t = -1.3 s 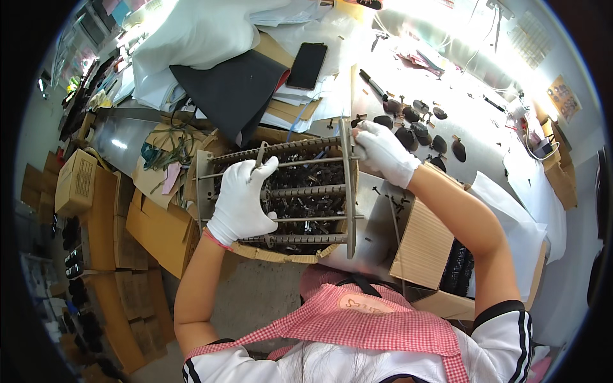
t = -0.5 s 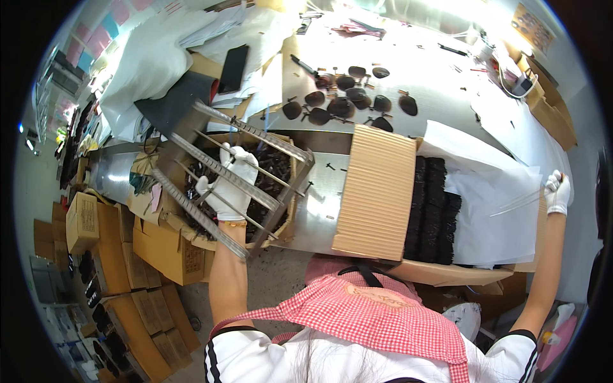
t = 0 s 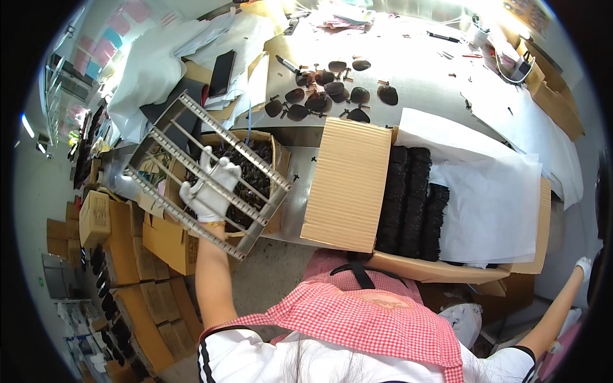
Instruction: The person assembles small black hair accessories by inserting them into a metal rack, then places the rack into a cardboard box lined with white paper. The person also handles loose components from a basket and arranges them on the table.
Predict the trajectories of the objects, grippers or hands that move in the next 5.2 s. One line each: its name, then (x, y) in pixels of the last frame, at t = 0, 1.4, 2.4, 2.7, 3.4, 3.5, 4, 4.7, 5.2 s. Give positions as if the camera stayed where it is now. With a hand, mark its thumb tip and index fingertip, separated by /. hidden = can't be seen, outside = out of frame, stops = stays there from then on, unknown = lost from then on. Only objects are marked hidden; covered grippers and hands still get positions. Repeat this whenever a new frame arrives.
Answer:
metal rack: (208, 176) (187, 197) hidden hidden hidden hidden hidden hidden hidden
dark sunglass lens: (358, 116) (358, 116) (358, 116) (358, 116) (358, 116) (358, 116) (334, 109) (290, 98) (238, 168)
dark sunglass lens: hidden hidden hidden hidden hidden hidden hidden (334, 93) (243, 166)
left hand: (185, 186)/(210, 147) (183, 193)/(207, 123) (235, 243)/(237, 226) (229, 234)/(231, 218) (308, 148)/(319, 117) (316, 145)/(328, 111) (353, 140)/(369, 129) (287, 99)/(285, 96) (227, 141)/(256, 148)
right hand: (591, 259)/(591, 255) (212, 241)/(147, 147) unknown

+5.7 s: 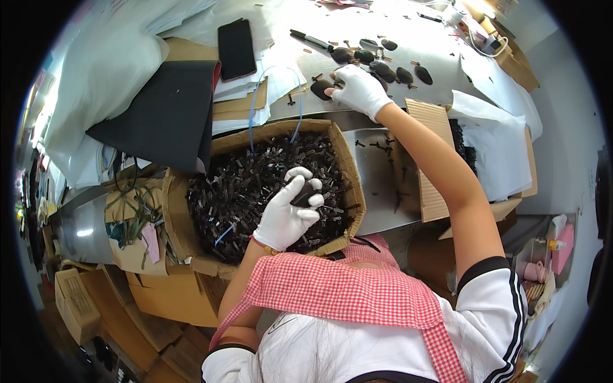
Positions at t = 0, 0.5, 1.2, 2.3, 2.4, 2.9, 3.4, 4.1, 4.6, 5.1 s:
dark sunglass lens: (304, 194) (295, 181) (325, 189) (304, 218) (296, 224) hidden hidden (470, 142) hidden hidden
dark sunglass lens: (304, 194) (295, 182) (322, 190) (295, 213) (287, 220) hidden hidden (467, 141) hidden hidden
dark sunglass lens: (322, 89) (314, 100) (323, 190) (292, 212) (285, 219) hidden hidden (470, 142) hidden hidden
dark sunglass lens: hidden hidden hidden (295, 213) (289, 220) hidden hidden (460, 141) hidden hidden
left hand: (291, 177)/(304, 172) (267, 161)/(301, 158) (320, 179)/(329, 173) (300, 192)/(302, 188) (297, 206)/(296, 200) (282, 220)/(281, 221) (280, 229)/(277, 237) (404, 191)/(408, 173) (427, 194)/(435, 183) (417, 159)/(423, 148)
right hand: (326, 90)/(337, 78) (310, 108)/(308, 99) (343, 115)/(348, 93) (295, 193)/(289, 192) (285, 200)/(280, 195) (250, 217)/(252, 207) (268, 218)/(266, 191) (475, 140)/(475, 139) (467, 148)/(465, 145) (467, 113)/(462, 113)

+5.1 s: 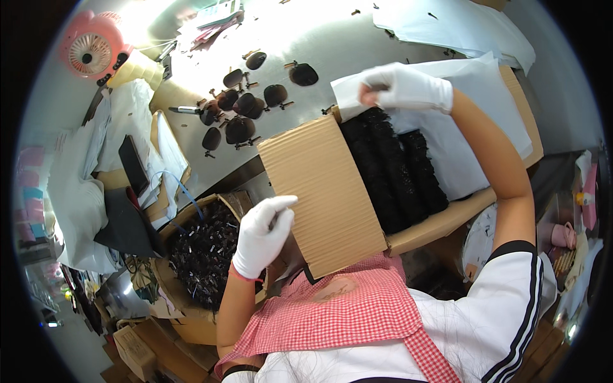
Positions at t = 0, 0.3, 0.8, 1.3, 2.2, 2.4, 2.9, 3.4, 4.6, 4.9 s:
dark sunglass lens: (304, 75) (301, 75) (307, 61) (249, 211) hidden hidden hidden hidden hidden hidden
dark sunglass lens: (239, 130) (239, 130) (239, 130) (239, 130) (239, 130) (238, 137) (225, 160) (199, 248) (188, 284) (195, 276)
dark sunglass lens: (246, 104) (246, 104) (246, 104) (246, 104) (236, 117) (234, 120) (229, 151) (208, 235) (190, 255) (204, 276)
left hand: (289, 213)/(293, 199) (286, 159)/(282, 141) (299, 114)/(288, 102) (236, 198)/(231, 183) (186, 262)/(196, 264) (202, 250)/(205, 252) (204, 245)/(203, 237) (171, 232)/(215, 218) (176, 273)/(193, 250) (184, 267)/(187, 251)
right hand: (370, 101)/(366, 102) (305, 89)/(292, 65) (305, 58)/(302, 54) (266, 141)/(266, 125) (248, 133)/(252, 98) (248, 150)/(239, 120) (249, 145)/(234, 144) (219, 219)/(207, 213) (196, 248)/(207, 254) (212, 270)/(220, 258)

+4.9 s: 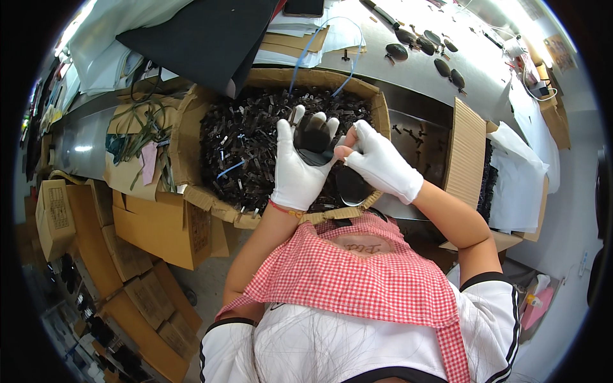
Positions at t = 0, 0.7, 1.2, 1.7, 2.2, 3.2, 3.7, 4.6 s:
dark sunglass lens: (397, 52) (397, 52) (397, 52) (397, 52) (391, 53) (334, 148) hidden hidden
dark sunglass lens: (406, 36) (406, 36) (406, 36) (406, 36) (406, 36) (406, 36) (397, 45) (414, 65)
left hand: (278, 123)/(301, 110) (336, 151)/(333, 112) (353, 198)/(355, 203) (333, 202)/(352, 199) (301, 125)/(320, 141) (316, 115)/(345, 129) (322, 134)/(331, 136) (367, 104)/(379, 125)
right hand: (334, 152)/(348, 146) (320, 135)/(325, 130) (320, 176)/(313, 170) (296, 188)/(284, 153) (377, 79)/(386, 47) (339, 135)/(327, 121) (392, 63)/(397, 44) (370, 129)/(369, 121)

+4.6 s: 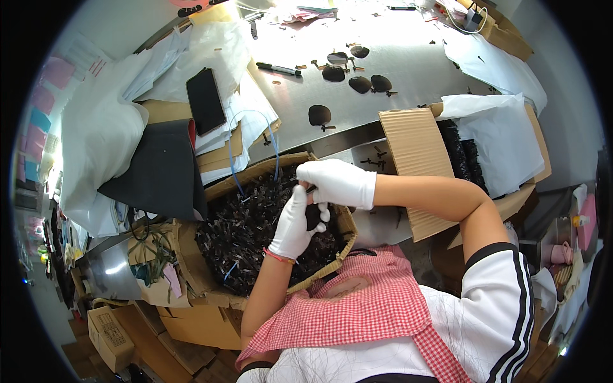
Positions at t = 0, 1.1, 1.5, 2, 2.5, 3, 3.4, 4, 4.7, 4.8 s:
dark sunglass lens: (319, 115) (313, 210) (299, 233) (291, 219) hidden hidden hidden hidden hidden hidden
dark sunglass lens: (333, 74) (333, 74) (329, 75) (319, 119) (315, 131) (311, 165) (308, 189) (302, 243) hidden hidden
dark sunglass lens: (337, 58) (337, 58) (337, 58) (337, 58) (337, 58) (337, 58) (337, 58) (337, 58) (304, 97) (300, 170)
left hand: (294, 182)/(319, 188) (287, 181)/(311, 190) (286, 214)/(289, 217) (280, 203)/(285, 202) (279, 178)/(294, 168) (290, 220)/(291, 222) (293, 179)/(298, 170) (283, 219)/(297, 228) (300, 191)/(283, 170) (303, 183)/(277, 150)
right hand: (311, 197)/(310, 190) (310, 195)/(306, 189) (326, 94)/(323, 72) (332, 136)/(321, 114) (318, 174)/(307, 171) (321, 164)/(298, 143) (319, 179)/(315, 173) (304, 199)/(291, 172) (309, 94)/(308, 91) (294, 160)/(299, 156)

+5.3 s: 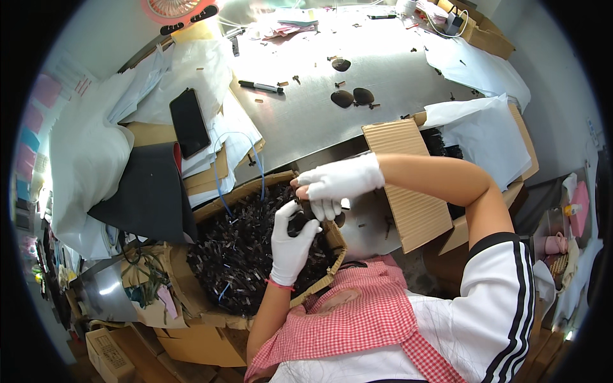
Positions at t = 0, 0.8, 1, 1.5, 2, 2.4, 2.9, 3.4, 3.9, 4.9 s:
dark sunglass lens: (299, 222) (276, 245) (263, 249) hidden hidden hidden hidden hidden hidden hidden
dark sunglass lens: (342, 98) (340, 99) (329, 119) (309, 149) (277, 262) (266, 259) (281, 283) (280, 295) (283, 292) (311, 149)
dark sunglass lens: (363, 96) (363, 96) (363, 96) (363, 96) (363, 96) (363, 96) (363, 96) (363, 96) (363, 96) (321, 120)
left hand: (314, 221)/(296, 199) (273, 245)/(276, 231) (264, 249)/(263, 239) (247, 248)/(242, 234) (264, 240)/(277, 221) (272, 255)/(253, 230) (279, 275)/(273, 258) (283, 290)/(288, 270) (280, 283)/(280, 271) (321, 148)/(311, 131)
right hand: (298, 193)/(303, 200) (340, 117)/(348, 92) (336, 139)/(330, 111) (322, 149)/(322, 143) (289, 246)/(283, 231) (277, 243)/(264, 231) (272, 264)/(269, 257) (274, 271)/(273, 265) (278, 270)/(274, 263) (339, 124)/(333, 114)

